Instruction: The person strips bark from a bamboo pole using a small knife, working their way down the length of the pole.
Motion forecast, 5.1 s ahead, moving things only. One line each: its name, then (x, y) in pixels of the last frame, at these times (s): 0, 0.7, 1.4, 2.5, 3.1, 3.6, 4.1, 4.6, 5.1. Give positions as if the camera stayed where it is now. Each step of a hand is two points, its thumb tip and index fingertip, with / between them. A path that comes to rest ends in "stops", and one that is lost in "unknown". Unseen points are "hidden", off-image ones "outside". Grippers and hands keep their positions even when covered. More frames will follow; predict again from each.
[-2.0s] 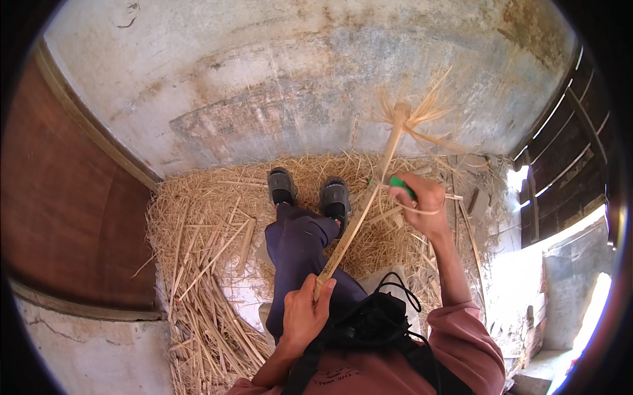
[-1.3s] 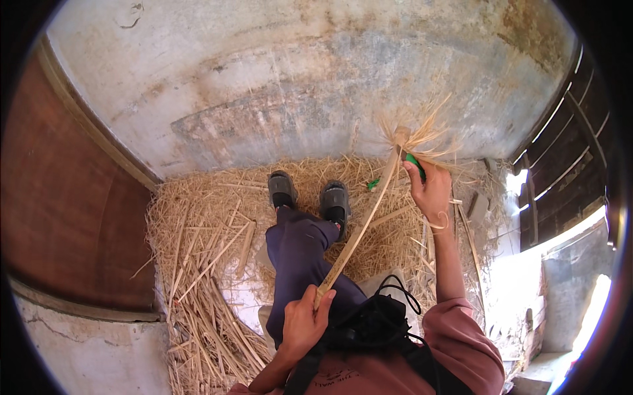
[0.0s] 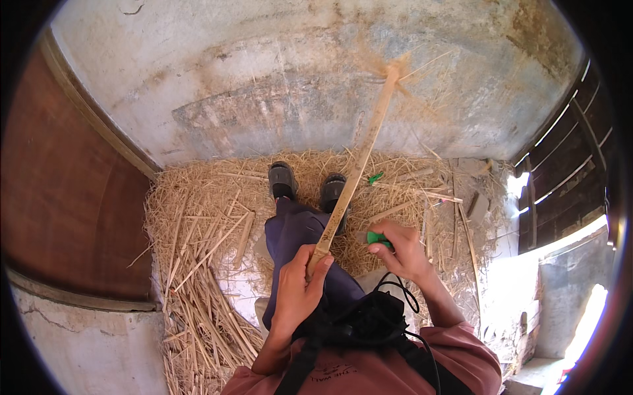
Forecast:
bamboo pole with frayed end: (359, 166) (388, 151) (388, 148) (361, 141) (391, 143) (387, 145) (366, 140) (386, 145) (378, 178)
small green-handled knife: (374, 238) (359, 248) (357, 250) (399, 208) (364, 235) (363, 232) (396, 216) (360, 234) (416, 167)
left hand: (329, 257)/(325, 253) (339, 256)/(340, 244) (339, 256)/(336, 249) (333, 236)/(338, 229) (348, 246)/(343, 235) (344, 251)/(341, 245) (335, 244)/(339, 238) (344, 248)/(336, 231) (339, 260)/(335, 247)
right hand: (367, 248)/(372, 234) (351, 259)/(358, 243) (350, 260)/(357, 243) (396, 215)/(396, 211) (356, 250)/(366, 230) (374, 223)/(381, 211) (386, 221)/(391, 214) (353, 246)/(363, 227) (408, 174)/(414, 167)

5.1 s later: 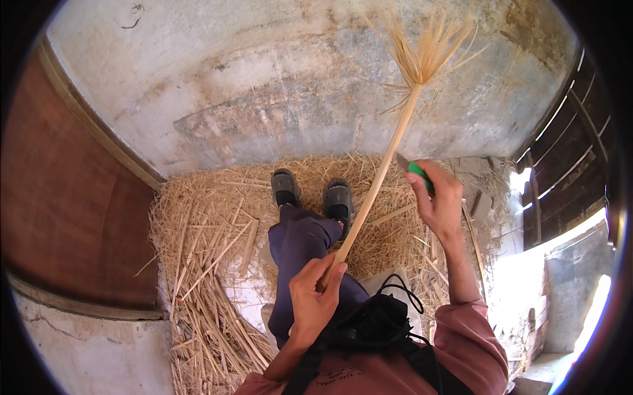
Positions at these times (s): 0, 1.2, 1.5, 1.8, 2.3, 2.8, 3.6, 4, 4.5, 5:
bamboo pole with frayed end: (378, 183) (379, 160) (396, 165) (399, 161) (390, 152) (391, 151) (390, 153) (393, 154) (388, 149) (387, 153)
small green-handled knife: (414, 170) (372, 248) (360, 254) (361, 255) (357, 258) stops
left hand: (341, 264)/(337, 252) (360, 266)/(339, 259) (362, 270)/(340, 261) (358, 265)/(342, 253) (354, 264)/(341, 249) (352, 264)/(341, 251) (352, 262)/(339, 263) (350, 261)/(334, 269) stops
right hand: (407, 177)/(413, 170) (363, 261)/(369, 240) (356, 270)/(361, 246) (356, 271)/(360, 247) (357, 271)/(357, 246) stops

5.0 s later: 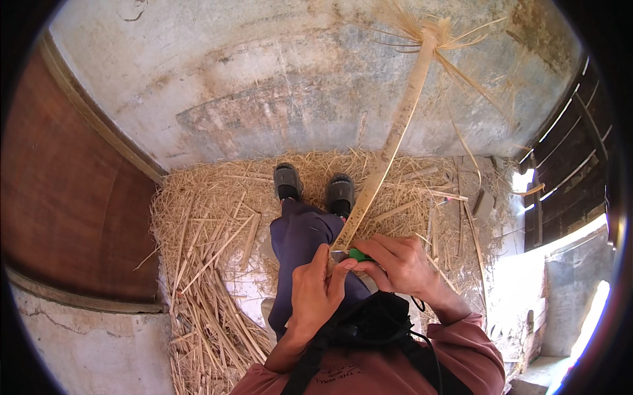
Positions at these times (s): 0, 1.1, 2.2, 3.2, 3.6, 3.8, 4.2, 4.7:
bamboo pole with frayed end: (391, 148) (385, 159) (383, 158) (383, 168) (379, 179) (385, 190) (384, 186) (377, 195)
small green-handled knife: (356, 254) (358, 248) (363, 251) (353, 246) (384, 206) (416, 188) (398, 214) (394, 198)
left hand: (353, 257)/(333, 264) (345, 254)/(332, 264) (353, 261)/(337, 271) (346, 248)/(331, 261) (346, 259)/(331, 271) (350, 267)/(337, 278) (340, 260)/(340, 272) (330, 272)/(324, 284)
right hand: (355, 267)/(357, 245) (355, 259)/(358, 238) (360, 261)/(363, 242) (354, 257)/(357, 238) (387, 213)/(391, 198) (409, 194)/(411, 184) (383, 219)/(389, 206) (390, 207)/(395, 193)

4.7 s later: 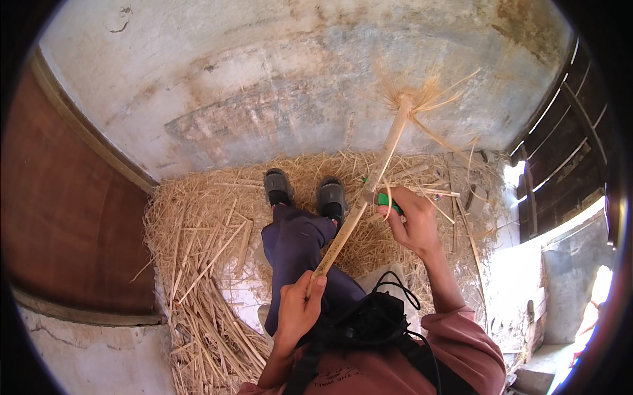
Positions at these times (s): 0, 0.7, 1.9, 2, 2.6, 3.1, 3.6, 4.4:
bamboo pole with frayed end: (366, 197) (368, 215) (376, 175) (371, 165) (357, 193) (364, 158) (326, 134) (358, 127)
small green-handled knife: (383, 199) (412, 161) (386, 201) (381, 198) (379, 221) (395, 183) (349, 233) (345, 240)
left hand: (322, 276)/(317, 289) (323, 292)/(319, 303) (325, 265)/(342, 275) (323, 262)/(336, 270) (319, 254)/(312, 253) (343, 253)/(344, 244) (335, 253)/(334, 242) (334, 241)/(325, 246)
right hand: (379, 208)/(384, 194) (407, 164)/(408, 158) (365, 207)/(360, 191) (368, 211)/(365, 196) (368, 224)/(368, 194) (355, 193)/(362, 165) (343, 245)/(349, 225) (339, 252)/(346, 230)

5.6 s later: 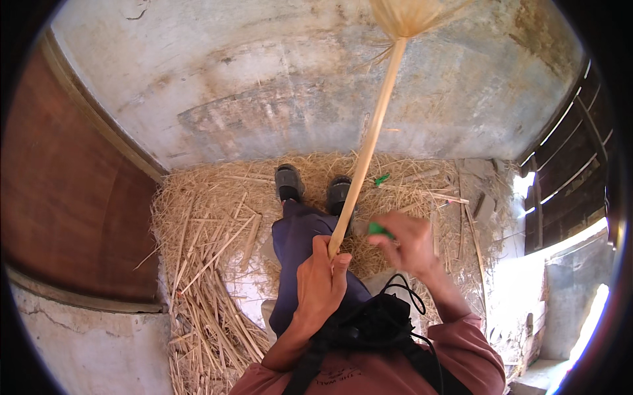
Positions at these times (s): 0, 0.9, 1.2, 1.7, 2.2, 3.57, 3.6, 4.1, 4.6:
bamboo pole with frayed end: (370, 148) (387, 176) (365, 145) (376, 139) (369, 141) (377, 151) (377, 152) (379, 157) (380, 181)
small green-handled knife: (375, 229) (433, 160) (367, 243) (354, 252) (354, 249) (366, 230) (366, 230) (367, 227) (428, 172)
left hand: (347, 248)/(334, 247) (349, 266)/(344, 274) (349, 259)/(341, 265) (356, 258)/(339, 257) (351, 255)/(344, 255) (339, 250)/(339, 255) (339, 250)/(338, 256) (339, 253)/(333, 263) (339, 266)/(339, 278)
right hand: (371, 233)/(377, 218) (423, 170)/(423, 168) (363, 249)/(367, 237) (351, 264)/(357, 246) (350, 259)/(356, 243) (357, 241)/(366, 226) (357, 241)/(366, 226) (358, 236)/(369, 222) (424, 176)/(422, 176)

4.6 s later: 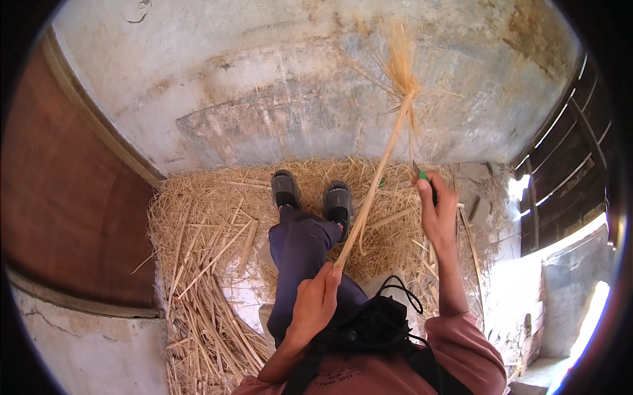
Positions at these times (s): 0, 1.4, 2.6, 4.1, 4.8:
bamboo pole with frayed end: (375, 185) (375, 199) (374, 184) (367, 156) (373, 185)
small green-handled knife: (422, 176) (407, 170) (434, 149) (355, 234) (398, 182)
left hand: (335, 269)/(336, 280) (333, 281)/(328, 291) (338, 265)/(330, 277) (337, 249)/(328, 254) (342, 265)/(333, 270)
right hand: (418, 179)/(416, 180) (402, 176)/(407, 170) (436, 152)/(427, 161) (350, 247)/(361, 231) (391, 194)/(396, 185)

